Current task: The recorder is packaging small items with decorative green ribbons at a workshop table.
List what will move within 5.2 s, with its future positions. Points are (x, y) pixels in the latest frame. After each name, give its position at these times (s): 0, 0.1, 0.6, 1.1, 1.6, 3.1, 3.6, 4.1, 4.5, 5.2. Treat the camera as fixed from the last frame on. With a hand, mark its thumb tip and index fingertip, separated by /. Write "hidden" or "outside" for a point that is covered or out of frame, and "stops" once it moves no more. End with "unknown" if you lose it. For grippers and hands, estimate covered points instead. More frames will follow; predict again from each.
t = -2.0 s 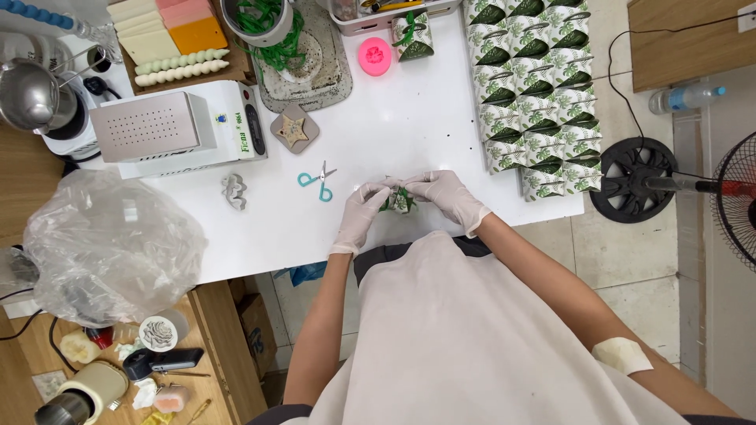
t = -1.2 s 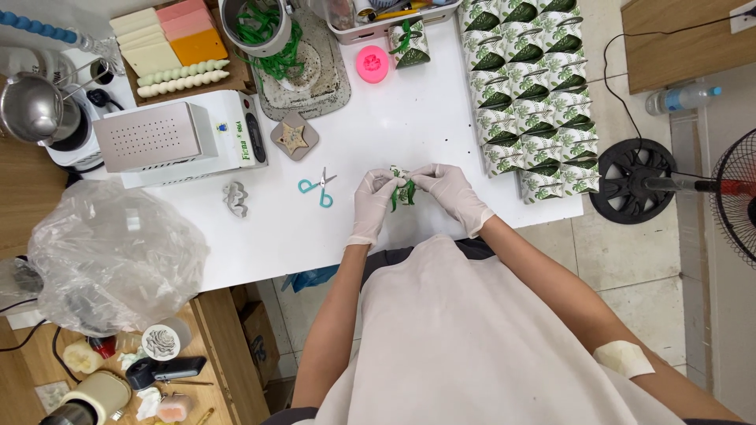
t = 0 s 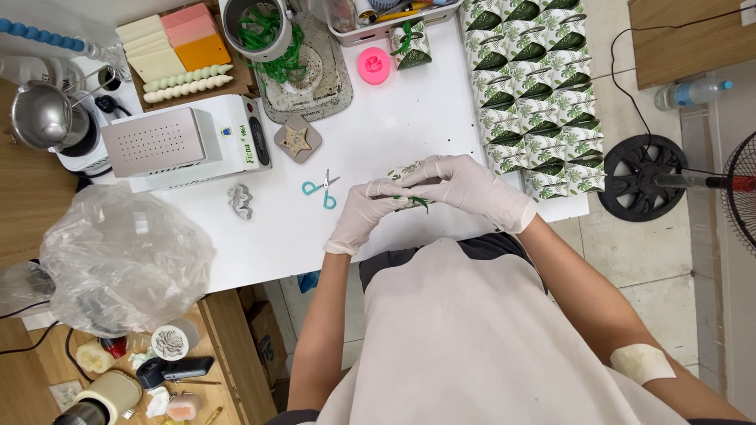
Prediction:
leaf-patterned gift box: (408, 187) (410, 191) (412, 195) (406, 187) (406, 192) (407, 199) (403, 181) (404, 182) (405, 176) (417, 90)
green ribbon: (417, 201) (419, 202) (410, 186) (398, 184) (407, 170) (400, 181) (404, 184) (400, 183) (400, 177) (417, 86)
left hand: (403, 202)/(404, 195) (403, 203)/(405, 196) (399, 182)/(402, 181) (409, 181)/(401, 177) (401, 180)/(400, 176) (396, 180)/(386, 173) (396, 188)/(392, 181) (388, 193)/(379, 173) (421, 203)/(391, 165) (443, 104)/(396, 91)
right hand: (415, 196)/(402, 184) (414, 195)/(404, 185) (411, 179)/(410, 180) (416, 178)/(420, 175) (416, 180)/(417, 175) (409, 179)/(403, 175) (416, 185)/(417, 182) (424, 182)/(427, 174) (455, 193)/(456, 181) (498, 219)/(496, 212)

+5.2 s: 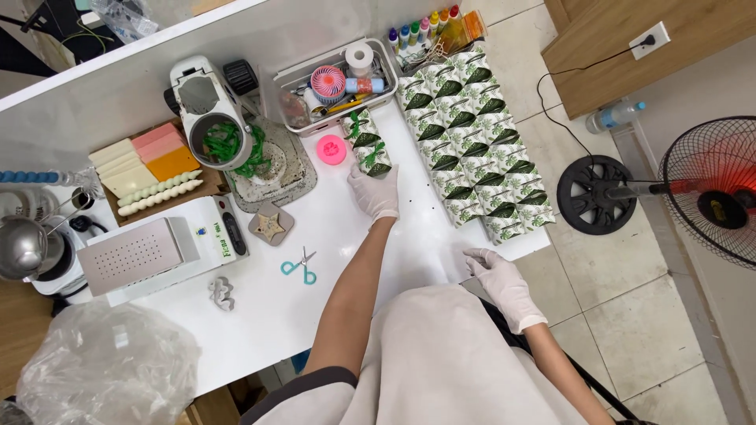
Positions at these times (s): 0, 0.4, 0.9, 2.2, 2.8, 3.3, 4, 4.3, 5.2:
leaf-patterned gift box: (464, 207) (464, 207) (464, 207) (464, 207) (464, 207) (464, 207) (465, 202) (445, 226) (391, 241)
green ribbon: hidden hidden hidden (312, 233) (376, 240) (476, 293) (488, 293) (463, 282) (406, 273)
left hand: (398, 167)/(354, 163) (400, 169)/(356, 166) (312, 203)/(306, 200) (360, 265)/(364, 266) (435, 258)/(435, 264) (480, 270)/(475, 281) (468, 211)/(460, 201) (442, 224)/(433, 223) (385, 255)/(378, 240)
right hand: (469, 262)/(466, 256) (464, 259)/(460, 253) (434, 258)/(431, 250) (402, 274)/(405, 229) (470, 272)/(463, 276) (487, 248)/(456, 250) (497, 256)/(493, 256) (481, 244)/(477, 244) (406, 239)/(405, 241)

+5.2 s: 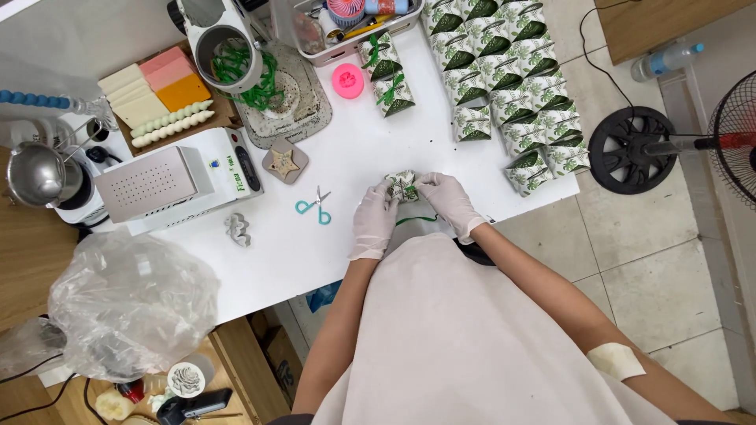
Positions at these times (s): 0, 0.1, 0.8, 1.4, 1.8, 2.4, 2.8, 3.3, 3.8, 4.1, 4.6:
leaf-patterned gift box: (403, 187) (403, 185) (404, 177) (361, 167) (385, 175) (390, 166) (402, 181) (395, 183) (400, 192) stops
green ribbon: (416, 218) (416, 217) (416, 216) (404, 177) (412, 174) (397, 163) (399, 172) (397, 176) stops
left hand: (396, 199)/(389, 184) (399, 198)/(396, 180) (404, 192)/(398, 187) (354, 186)/(354, 187) (362, 180)/(362, 183) (390, 179)/(385, 160) (405, 175)/(401, 162) (399, 182)/(401, 176) (387, 178)/(392, 174) stops
right hand: (418, 184)/(417, 187) (416, 185)/(415, 187) (412, 179)/(415, 184) (455, 178)/(453, 182) (449, 170)/(437, 168) (411, 166)/(402, 155) (411, 176)/(409, 171) (409, 178)/(399, 169) (413, 174)/(405, 163) (405, 180)/(398, 173) (404, 173)/(401, 172)

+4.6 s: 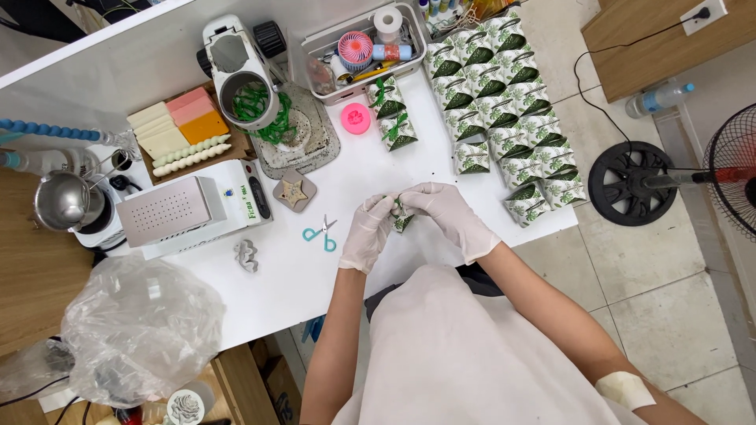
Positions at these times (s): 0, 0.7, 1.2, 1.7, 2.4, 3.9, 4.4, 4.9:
leaf-patterned gift box: (400, 215) (397, 222) (396, 226) (396, 219) (388, 224) (378, 230) (385, 233) (389, 230)
green ribbon: (398, 207) (394, 209) (383, 224) (396, 216) (389, 225) (380, 229) (379, 222) (391, 224)
left hand: (389, 200)/(395, 197) (385, 195)/(393, 193) (388, 242)/(385, 226) (372, 237)/(370, 237) (322, 225)/(321, 227) (372, 221)/(377, 217) (378, 221)/(359, 223) (382, 224)/(383, 219)
right hand: (407, 199)/(403, 198) (419, 213)/(419, 205) (400, 213)/(385, 214) (417, 200)/(408, 203) (460, 189)/(455, 192) (389, 224)/(385, 219) (389, 218)/(388, 215) (394, 216)/(392, 212)

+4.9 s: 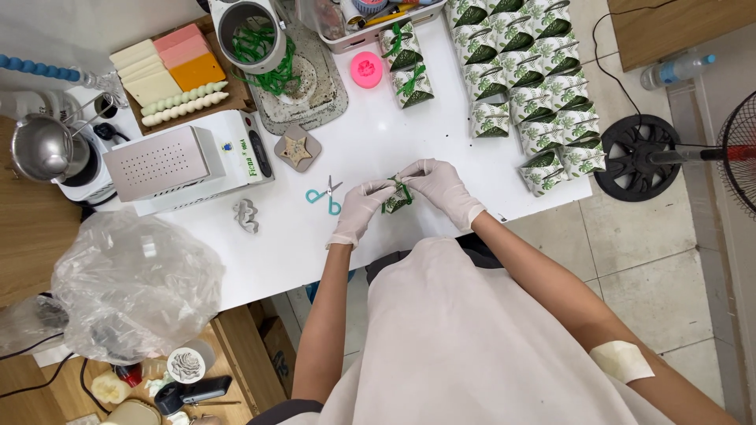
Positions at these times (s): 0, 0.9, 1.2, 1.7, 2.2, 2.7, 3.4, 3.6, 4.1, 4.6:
leaf-patterned gift box: (397, 197) (407, 202) (404, 201) (400, 195) (401, 197) (400, 204) (407, 180) (404, 176) (407, 173) (422, 127)
green ribbon: (399, 190) (396, 196) (399, 190) (400, 183) (395, 184) (388, 171) (402, 176) (400, 173) (406, 170) (421, 123)
left hand: (391, 190)/(391, 185) (390, 194)/(394, 198) (388, 182)/(393, 180) (392, 179)/(392, 174) (395, 184)/(396, 175) (389, 171)/(386, 160) (391, 183)/(389, 175) (384, 182)/(384, 178) (416, 205)/(376, 161) (431, 142)/(395, 112)
right hand: (404, 182)/(401, 178) (400, 195)/(394, 188) (403, 184)/(402, 185) (407, 182)/(407, 180) (397, 197)/(388, 165) (396, 178)/(386, 163) (420, 178)/(419, 174) (428, 179)/(428, 175) (440, 190)/(443, 172) (472, 195)/(470, 180)

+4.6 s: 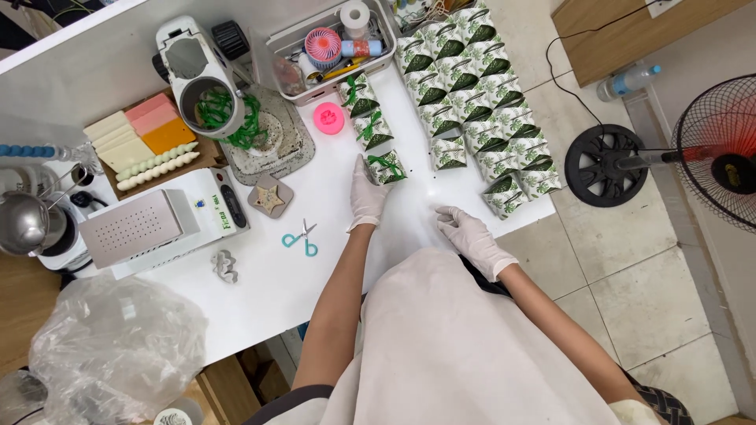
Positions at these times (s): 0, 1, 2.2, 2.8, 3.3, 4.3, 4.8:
leaf-patterned gift box: (448, 152) (448, 152) (448, 152) (448, 152) (448, 152) (374, 222) (367, 227)
green ribbon: hidden hidden (372, 219) (493, 219) (496, 206) (404, 241) (385, 247)
left hand: (397, 179)/(361, 154) (270, 161)/(261, 159) (410, 228)/(407, 224) (468, 246)/(465, 242) (457, 169)/(451, 155) (372, 221)/(364, 227) (363, 238)/(355, 229)
right hand: (441, 227)/(438, 212) (428, 222)/(426, 210) (408, 209)/(405, 224) (521, 171)/(516, 173) (523, 172)/(510, 177) (416, 221)/(413, 220) (384, 223)/(385, 219)

